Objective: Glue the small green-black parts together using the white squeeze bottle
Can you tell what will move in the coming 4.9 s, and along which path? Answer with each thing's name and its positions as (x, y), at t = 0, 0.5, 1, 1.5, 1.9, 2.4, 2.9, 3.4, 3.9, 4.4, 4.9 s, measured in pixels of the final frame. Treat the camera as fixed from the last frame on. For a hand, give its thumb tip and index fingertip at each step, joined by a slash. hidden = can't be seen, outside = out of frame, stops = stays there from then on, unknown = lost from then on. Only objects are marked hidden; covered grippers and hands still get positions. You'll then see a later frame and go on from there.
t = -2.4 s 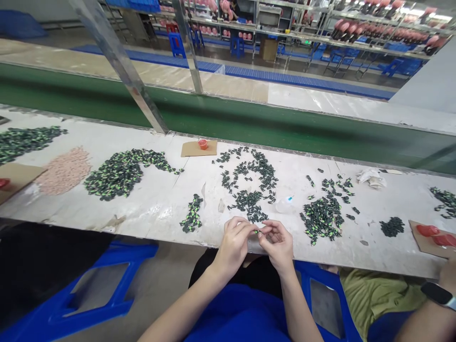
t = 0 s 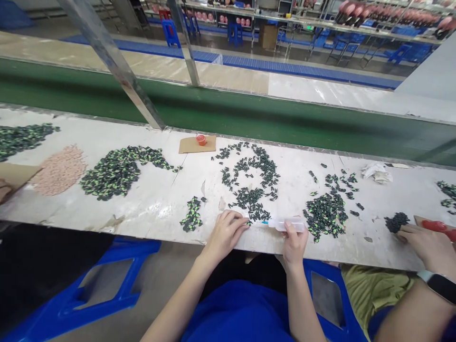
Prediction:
white squeeze bottle with blue tip: (288, 224) (277, 224) (274, 223) (276, 223) (274, 223) (291, 221) (289, 205) stops
small green-black part: (249, 223) (251, 224) (250, 222) (250, 223) (250, 223) (251, 224) (234, 205) (252, 225) (251, 226) (253, 226) (255, 229)
left hand: (247, 226)/(250, 222) (247, 226)/(250, 221) (247, 226)/(250, 220) (247, 226)/(249, 221) (247, 226)/(250, 221) (247, 226)/(250, 221) (230, 204)/(231, 207) (249, 223)/(252, 223) (245, 224)/(249, 225) (248, 224)/(254, 226) (247, 227)/(254, 228)
right hand: (286, 220)/(287, 227) (275, 218)/(277, 227) (272, 217)/(273, 225) (274, 217)/(275, 226) (273, 217)/(274, 227) (289, 217)/(292, 222) (283, 209)/(302, 202) (254, 228)/(253, 226) (257, 226)/(253, 223) (256, 228)/(253, 228) (257, 230)/(256, 227)

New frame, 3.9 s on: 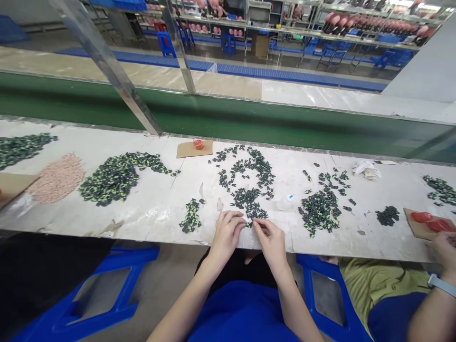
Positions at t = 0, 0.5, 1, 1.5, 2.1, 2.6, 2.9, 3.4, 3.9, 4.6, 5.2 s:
white squeeze bottle with blue tip: (285, 202) (285, 202) (285, 202) (285, 202) (285, 202) (285, 202) (286, 204) (289, 219) (269, 222) stops
small green-black part: (249, 224) (251, 224) (253, 226) (254, 229) (258, 231) hidden hidden hidden hidden hidden hidden
left hand: (243, 222)/(247, 223) (246, 223)/(251, 224) (245, 224)/(252, 225) (246, 225)/(253, 228) (250, 229)/(260, 230) (204, 203)/(216, 202) (198, 202)/(210, 201) (243, 228)/(246, 228) stops
right hand: (254, 223)/(250, 222) (253, 225)/(251, 226) (254, 227)/(254, 225) (255, 232)/(255, 227) (257, 231)/(263, 217) (308, 215)/(312, 213) (280, 207)/(290, 201) (285, 219)/(285, 219) (267, 219)/(268, 223) stops

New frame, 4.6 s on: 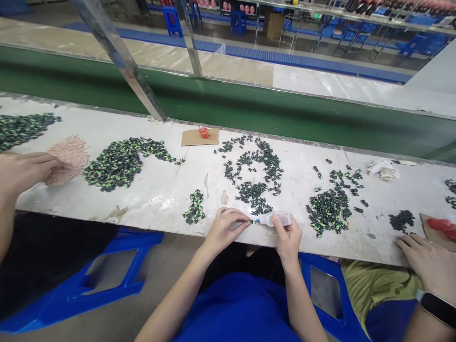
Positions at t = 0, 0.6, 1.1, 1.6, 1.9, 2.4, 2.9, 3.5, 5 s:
white squeeze bottle with blue tip: (275, 219) (275, 220) (295, 205) (293, 204) (293, 204) (293, 204) (293, 204) (293, 204) (298, 208)
small green-black part: (252, 221) (252, 221) (251, 221) (251, 221) (252, 221) (257, 220) (258, 226) (260, 232) hidden
left hand: (249, 223)/(249, 221) (249, 223)/(249, 221) (249, 223)/(250, 222) (249, 223)/(250, 220) (249, 222)/(251, 221) (250, 221)/(257, 218) (249, 221)/(260, 224) (247, 227)/(263, 229) (211, 196)/(216, 197)
right hand: (274, 216)/(274, 220) (274, 216)/(274, 222) (289, 209)/(304, 212) (279, 215)/(288, 215) (274, 213)/(271, 214) (260, 222)/(256, 220) (261, 228)/(260, 222) (260, 233)/(265, 224) (287, 210)/(299, 208)

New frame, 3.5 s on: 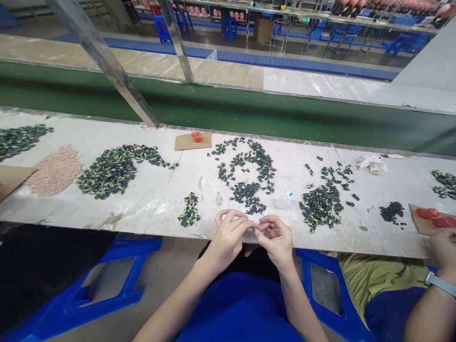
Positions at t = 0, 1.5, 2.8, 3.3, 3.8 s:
white squeeze bottle with blue tip: (284, 200) (289, 204) (261, 213) stops
left hand: (241, 225)/(257, 226) (205, 197)/(211, 198) (237, 218)/(240, 215) stops
right hand: (254, 230)/(259, 222) (280, 207)/(292, 204) (260, 211)/(263, 218) stops

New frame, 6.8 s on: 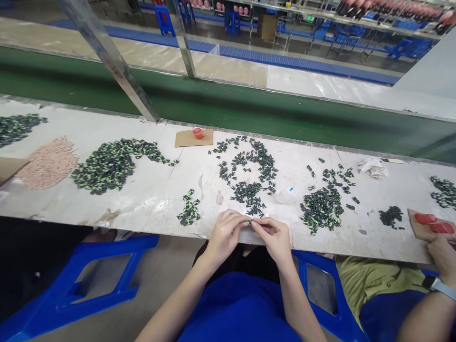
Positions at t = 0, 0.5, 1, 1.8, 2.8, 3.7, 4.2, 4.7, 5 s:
white squeeze bottle with blue tip: (284, 196) (284, 196) (284, 196) (284, 209) (261, 213) (261, 214) (263, 214) (290, 201) (287, 199)
small green-black part: (249, 222) (253, 224) (303, 210) hidden hidden hidden hidden hidden hidden
left hand: (244, 221)/(252, 221) (246, 222)/(255, 224) (222, 200)/(227, 193) (229, 209)/(233, 205) (238, 216)/(238, 213) stops
right hand: (252, 224)/(251, 224) (254, 225)/(253, 224) (302, 214)/(301, 210) (280, 211)/(283, 208) (258, 210)/(260, 218) (259, 210)/(261, 219) (260, 210)/(262, 218) (282, 202)/(300, 202) (278, 207)/(294, 200)

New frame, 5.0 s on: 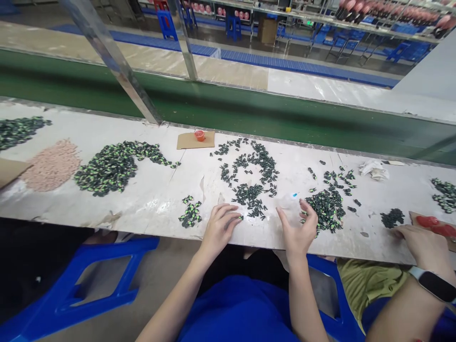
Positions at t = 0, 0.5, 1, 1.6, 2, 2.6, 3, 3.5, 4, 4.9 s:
white squeeze bottle with blue tip: (288, 202) (288, 202) (288, 202) (288, 202) (288, 202) (288, 202) (288, 202) (288, 202) (288, 202) (291, 220)
small green-black part: (241, 218) (242, 219) (244, 224) (248, 227) (249, 228) (251, 230) (251, 229) (253, 232) (298, 222) hidden
tiny black piece: hidden hidden (257, 224) (249, 226) (250, 227) (252, 229) (253, 228) (255, 231) (299, 222) hidden
left hand: (238, 217)/(242, 216) (236, 219)/(245, 216) (239, 224)/(246, 222) (242, 227)/(250, 225) (242, 226)/(250, 228) (243, 228)/(251, 232) (245, 227)/(255, 227) (247, 228)/(255, 230) (217, 211)/(223, 201) (232, 218)/(238, 213)
right hand: (279, 209)/(295, 202) (265, 219)/(260, 219) (259, 226)/(257, 224) (253, 225)/(252, 226) (253, 227)/(255, 232) (254, 230)/(255, 237) (254, 233)/(253, 231) (255, 233)/(260, 224) (297, 226)/(297, 225) (282, 222)/(290, 217)

